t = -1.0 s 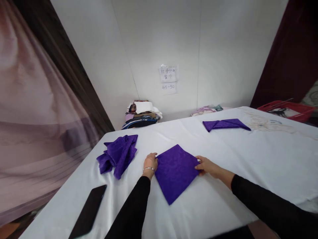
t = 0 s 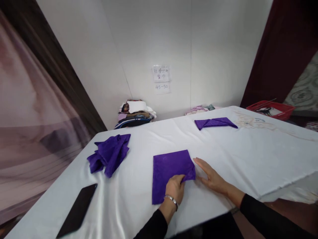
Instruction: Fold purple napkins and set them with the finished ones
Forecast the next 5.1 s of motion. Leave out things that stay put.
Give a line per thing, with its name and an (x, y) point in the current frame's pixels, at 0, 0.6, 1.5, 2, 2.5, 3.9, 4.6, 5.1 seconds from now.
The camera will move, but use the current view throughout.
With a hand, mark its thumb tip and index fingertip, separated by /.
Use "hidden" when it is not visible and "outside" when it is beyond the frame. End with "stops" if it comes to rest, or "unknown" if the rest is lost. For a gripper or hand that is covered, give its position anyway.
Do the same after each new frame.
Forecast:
purple napkin: (171, 171) (171, 173) (167, 173) (166, 172) (165, 173) (165, 175) (165, 177) (164, 174)
left hand: (182, 182)/(187, 176) (176, 186)/(170, 174) (154, 200)/(151, 185) (154, 196)/(154, 192) (154, 196)/(153, 189) (156, 194)/(156, 192) (157, 162)/(159, 162) (157, 160)/(158, 158)
right hand: (199, 177)/(193, 161) (179, 168)/(177, 168) (164, 161)/(163, 155) (161, 162)/(160, 157) (163, 161)/(162, 158) (164, 159)/(164, 162) (164, 161)/(163, 163) (162, 162)/(162, 160)

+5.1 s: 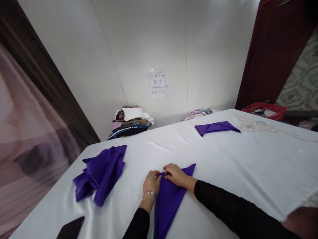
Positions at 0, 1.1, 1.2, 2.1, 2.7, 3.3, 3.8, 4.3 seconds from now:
purple napkin: (169, 194) (174, 185) (175, 183) (175, 187) (174, 192) (174, 192) (170, 197) (171, 195)
left hand: (159, 176)/(161, 174) (174, 195)/(167, 181) (174, 195)/(167, 182) (174, 194)/(168, 181) (171, 198)/(166, 183) (184, 217)/(172, 196) outside/(153, 230) outside
right hand: (165, 178)/(165, 176) (179, 170)/(176, 160) (182, 163)/(180, 156) (179, 168)/(179, 158) (166, 194)/(163, 178) (168, 194)/(163, 179) stops

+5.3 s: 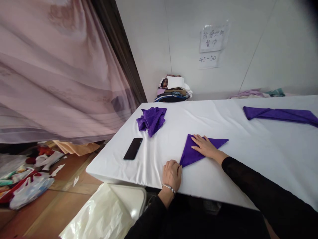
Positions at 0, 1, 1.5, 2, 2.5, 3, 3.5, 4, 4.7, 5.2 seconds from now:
left hand: (180, 166)/(181, 169) (184, 171)/(193, 159) (183, 174)/(192, 160) (185, 173)/(192, 160) (191, 173)/(191, 161) (197, 155)/(194, 146) (194, 155)/(193, 146) (196, 155)/(193, 146) (170, 167)/(171, 162) (178, 170)/(180, 168)
right hand: (192, 147)/(191, 138) (191, 142)/(189, 135) (191, 139)/(188, 137) (190, 139)/(189, 138) (189, 137)/(189, 138) (188, 135)/(187, 129) (195, 141)/(194, 132) (211, 128)/(212, 123) (195, 150)/(192, 140) (190, 159)/(184, 151)

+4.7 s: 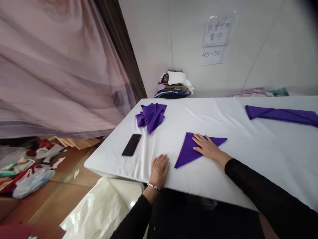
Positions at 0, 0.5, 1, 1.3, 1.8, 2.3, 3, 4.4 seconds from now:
left hand: (168, 165)/(169, 160) (176, 168)/(178, 166) (174, 167)/(177, 167) (174, 167)/(177, 168) (174, 166)/(176, 167) (172, 166)/(176, 166) (193, 170)/(183, 152) (189, 165)/(181, 152)
right hand: (194, 149)/(191, 138) (189, 157)/(183, 149) (184, 161)/(179, 161) (181, 159)/(175, 154) (182, 162)/(178, 151) (186, 174)/(177, 158) (188, 170)/(180, 152) (187, 139)/(186, 129)

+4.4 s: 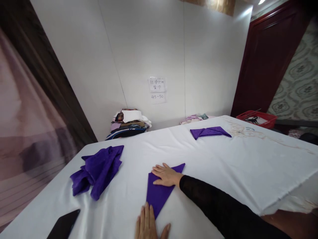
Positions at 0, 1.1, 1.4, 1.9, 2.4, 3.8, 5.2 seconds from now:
purple napkin: (161, 186) (163, 190) (165, 204) (168, 212) (165, 211) (163, 202) (170, 186)
left hand: (164, 222)/(150, 207) (149, 236)/(157, 222) outside (148, 205)/(146, 207) (145, 210)/(147, 206) (144, 221)/(153, 212) (144, 221)/(144, 213)
right hand: (153, 183)/(151, 171) outside/(152, 219) outside outside outside (174, 224)/(169, 219) (184, 180)/(179, 175)

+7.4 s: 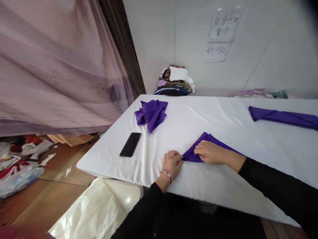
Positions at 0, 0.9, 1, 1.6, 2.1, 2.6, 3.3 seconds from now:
left hand: (181, 161)/(184, 158) (182, 157)/(184, 158) (182, 156)/(184, 158) (182, 154)/(182, 158) (183, 155)/(182, 158) (182, 154)/(182, 158) (178, 154)/(178, 157)
right hand: (201, 154)/(201, 159) (203, 142)/(201, 146) (206, 139)/(203, 141) (206, 135)/(201, 129) (206, 133)/(202, 129) stops

